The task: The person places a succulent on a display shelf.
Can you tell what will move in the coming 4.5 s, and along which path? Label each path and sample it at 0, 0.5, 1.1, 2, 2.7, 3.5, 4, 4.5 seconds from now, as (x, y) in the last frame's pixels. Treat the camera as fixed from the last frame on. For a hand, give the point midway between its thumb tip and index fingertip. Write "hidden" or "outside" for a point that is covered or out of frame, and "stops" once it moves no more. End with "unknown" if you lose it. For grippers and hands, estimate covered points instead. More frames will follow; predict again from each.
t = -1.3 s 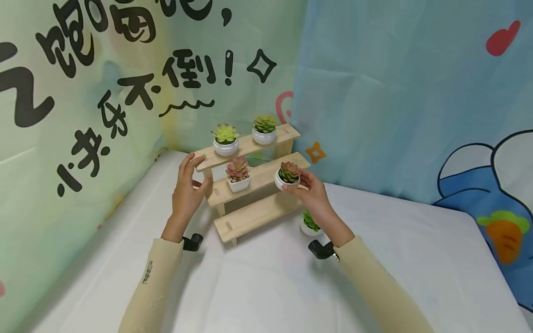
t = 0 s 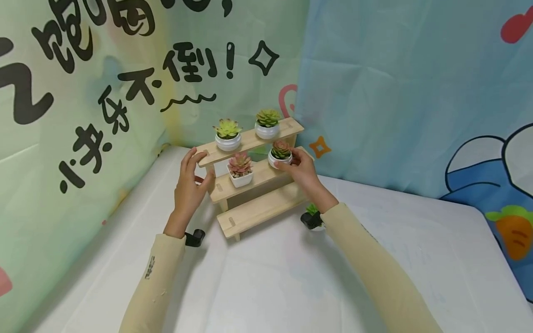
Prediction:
bright green succulent in round white pot: (313, 216) (313, 216) (313, 216) (319, 217) (318, 217) (309, 204) (289, 199) (279, 196)
right hand: (298, 155) (309, 159) (326, 176) (330, 208) (329, 213) (322, 201) (303, 195) (295, 193)

